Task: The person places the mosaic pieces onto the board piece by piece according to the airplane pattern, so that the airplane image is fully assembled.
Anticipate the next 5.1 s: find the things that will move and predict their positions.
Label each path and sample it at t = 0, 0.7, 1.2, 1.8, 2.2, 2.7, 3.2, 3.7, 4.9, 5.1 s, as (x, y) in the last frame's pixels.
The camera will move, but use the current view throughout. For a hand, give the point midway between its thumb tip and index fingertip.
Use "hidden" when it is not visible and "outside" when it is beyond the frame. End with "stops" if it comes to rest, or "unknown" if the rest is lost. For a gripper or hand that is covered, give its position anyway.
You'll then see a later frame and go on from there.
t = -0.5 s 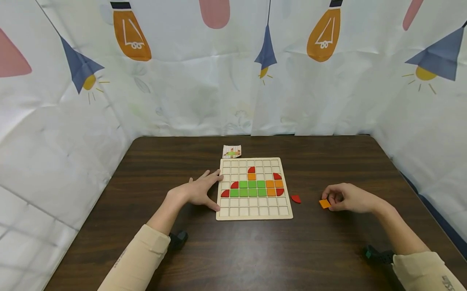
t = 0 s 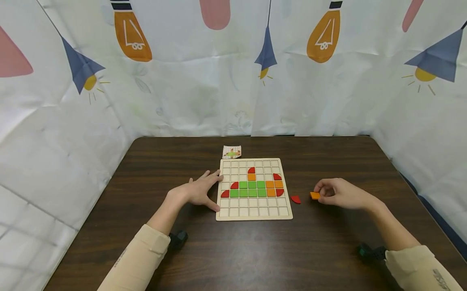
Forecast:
orange square mosaic tile: (315, 196) (288, 192) (275, 195) (266, 195) (261, 199) (256, 200) stops
right hand: (312, 199) (283, 196) (269, 197) (261, 199) (256, 202) (251, 203) (249, 205) (253, 202) (292, 202) (294, 203)

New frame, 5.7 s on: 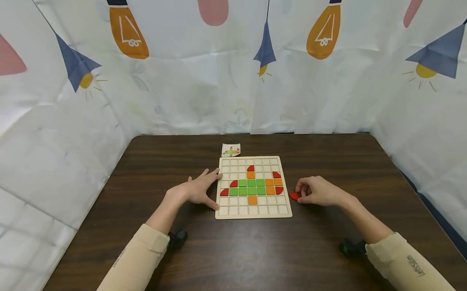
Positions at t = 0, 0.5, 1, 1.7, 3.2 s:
red quarter-circle mosaic tile: (294, 196) (294, 195) (293, 193) (281, 196) (258, 208)
right hand: (292, 199) (291, 199) (290, 196) (277, 199) (254, 213)

